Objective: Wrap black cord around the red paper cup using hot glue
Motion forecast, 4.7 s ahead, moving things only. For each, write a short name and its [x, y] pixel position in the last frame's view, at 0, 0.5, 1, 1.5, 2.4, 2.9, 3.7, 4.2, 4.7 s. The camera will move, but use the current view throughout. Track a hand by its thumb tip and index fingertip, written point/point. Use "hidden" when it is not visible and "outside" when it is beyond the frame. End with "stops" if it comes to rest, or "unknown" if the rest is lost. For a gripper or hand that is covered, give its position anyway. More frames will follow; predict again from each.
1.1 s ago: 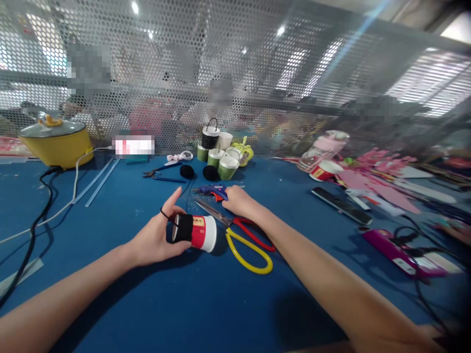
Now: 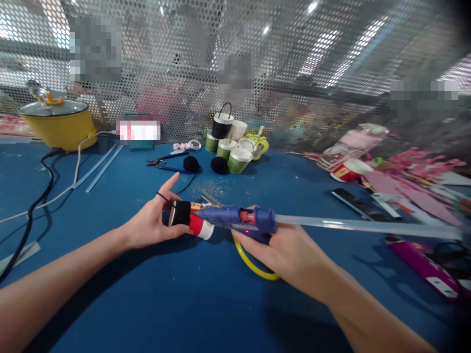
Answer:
blue hot glue gun: [243, 220] [244, 227] [243, 231] [243, 231] [244, 219] [244, 219] [245, 222] [243, 212] [245, 212]
left hand: [189, 226]/[177, 172] [188, 227]/[179, 173] [185, 229]/[182, 173] [186, 228]/[181, 171] [181, 229]/[187, 175] [184, 229]/[184, 173] [182, 230]/[184, 173] [181, 231]/[189, 178] [182, 232]/[191, 179]
right hand: [237, 229]/[236, 238] [236, 231]/[239, 238] [238, 236]/[231, 236] [237, 240]/[232, 242] [241, 227]/[246, 248] [241, 227]/[238, 235] [241, 229]/[239, 236] [241, 221]/[245, 236] [239, 218]/[245, 235]

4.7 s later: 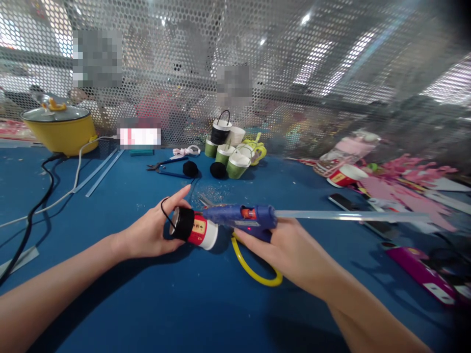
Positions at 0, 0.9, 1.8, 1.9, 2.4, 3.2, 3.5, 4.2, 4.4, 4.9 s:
red paper cup: [195, 228] [192, 227] [190, 223] [191, 226] [192, 226] [192, 228] [197, 237] stops
blue hot glue gun: [244, 218] [244, 224] [240, 234] [243, 229] [237, 187] hidden hidden [236, 200] stops
black cord: [165, 210] [165, 209] [165, 204] [166, 204] [166, 207] [183, 199] [200, 202] [196, 205] [194, 203] [195, 201]
left hand: [181, 237]/[190, 184] [181, 238]/[186, 182] [187, 235]/[177, 181] [186, 235]/[179, 179] [182, 236]/[183, 180] [187, 240]/[185, 182] [188, 249]/[192, 193] [189, 253]/[199, 193] [193, 243]/[188, 191] [192, 249]/[193, 190]
right hand: [237, 223]/[243, 240] [241, 230]/[234, 238] [238, 240]/[237, 247] [239, 236]/[235, 242] [234, 191]/[239, 205] [188, 208]/[191, 213] [197, 205]/[203, 209] [196, 207]/[202, 214] [195, 210]/[201, 217] [199, 207]/[206, 215]

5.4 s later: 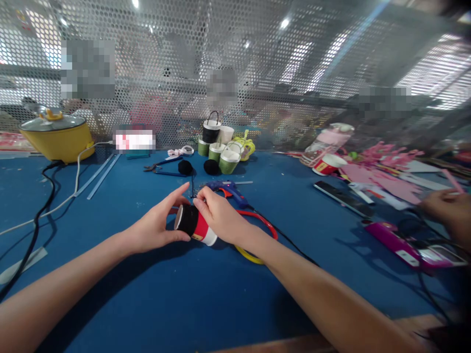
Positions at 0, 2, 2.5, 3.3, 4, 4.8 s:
red paper cup: [196, 224] [202, 236] [203, 235] [198, 229] [193, 224] [189, 220]
blue hot glue gun: [227, 190] [227, 190] [227, 190] [226, 189] [239, 190] [234, 217]
black cord: [192, 194] [170, 217] [172, 216] [168, 212] [164, 207] [161, 204]
left hand: [192, 235]/[189, 183] [194, 241]/[184, 182] [194, 241]/[185, 181] [190, 235]/[180, 180] [186, 231]/[178, 177] [185, 226]/[173, 175]

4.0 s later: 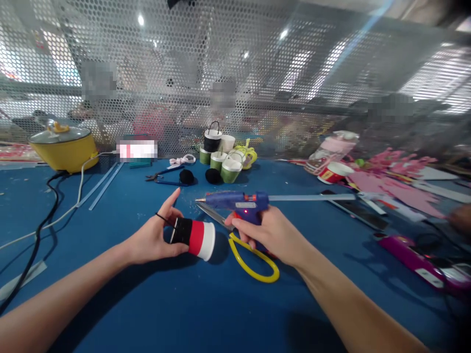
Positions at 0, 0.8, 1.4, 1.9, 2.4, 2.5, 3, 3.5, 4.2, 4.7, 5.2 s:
blue hot glue gun: [240, 203] [235, 231] [233, 242] [238, 228] [237, 239] [237, 241] [240, 231] [237, 220] [238, 224] [237, 228] [234, 214]
left hand: [186, 245]/[178, 189] [185, 240]/[173, 187] [186, 237]/[172, 185] [185, 245]/[180, 187] [185, 239]/[175, 186] [185, 238]/[174, 186] [183, 242]/[180, 186] [182, 244]/[186, 191] [182, 244]/[185, 191] [182, 241]/[181, 187] [182, 241]/[187, 193]
right hand: [230, 219]/[230, 223] [230, 236]/[225, 242] [228, 245]/[233, 250] [230, 234]/[234, 243] [230, 244]/[234, 252] [230, 244]/[232, 251] [233, 236]/[229, 242] [230, 230]/[234, 243] [231, 233]/[228, 240] [234, 234]/[225, 240] [227, 224]/[235, 236]

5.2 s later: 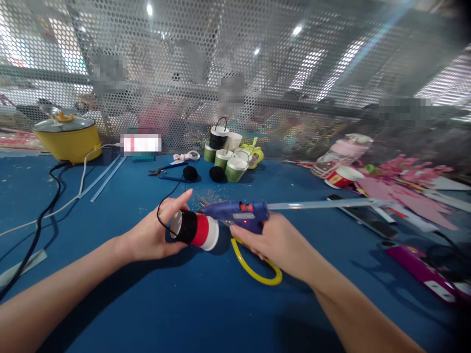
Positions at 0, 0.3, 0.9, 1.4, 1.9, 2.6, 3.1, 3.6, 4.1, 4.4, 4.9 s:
red paper cup: [195, 229] [192, 226] [194, 236] [200, 239] [204, 242] [204, 237] [203, 228] [206, 243] [207, 245] [207, 247] [209, 253]
blue hot glue gun: [241, 214] [234, 187] [235, 199] stops
black cord: [161, 217] [165, 211] [168, 209] [203, 199] [196, 206] [198, 205] [188, 201] [195, 205] [197, 206] [198, 206] [199, 202]
left hand: [184, 238]/[193, 189] [186, 235]/[182, 180] [190, 237]/[183, 180] [192, 247]/[189, 190] [191, 251]/[195, 193] [191, 247]/[194, 194] [194, 233]/[188, 198] [195, 256]/[200, 206] [193, 257]/[202, 206] [194, 258]/[203, 206] [196, 264]/[214, 226]
right hand: [232, 224]/[240, 236] [231, 193]/[236, 205] [172, 220]/[175, 224] [197, 203]/[203, 206] [195, 210]/[200, 213] [203, 203]/[205, 209] [201, 245]/[205, 211] [203, 224]/[207, 225] [202, 218]/[205, 221] [205, 216]/[207, 220] [203, 210]/[205, 215]

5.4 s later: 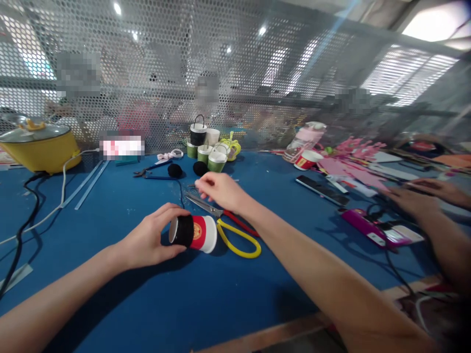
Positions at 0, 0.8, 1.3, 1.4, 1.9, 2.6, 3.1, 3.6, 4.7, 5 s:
red paper cup: [193, 232] [180, 215] [179, 214] [179, 214] [178, 213] [180, 217] stops
blue hot glue gun: [213, 182] [218, 179] [219, 201] [219, 202] [217, 206] [219, 206] [219, 202] [221, 197] [220, 196] [221, 201]
left hand: [183, 244]/[190, 216] [171, 226]/[177, 202] [173, 225]/[176, 200] [173, 225]/[176, 200] [174, 226]/[175, 200] [174, 226]/[177, 201] [170, 227]/[177, 203] stops
right hand: [198, 184]/[199, 191] [216, 196]/[219, 196] [216, 217]/[216, 215] [217, 219]/[214, 216] [218, 221]/[216, 222] [218, 220]/[219, 222] [220, 220]/[220, 223] [221, 218]/[214, 219] [220, 214]/[222, 225] [221, 218]/[222, 229]

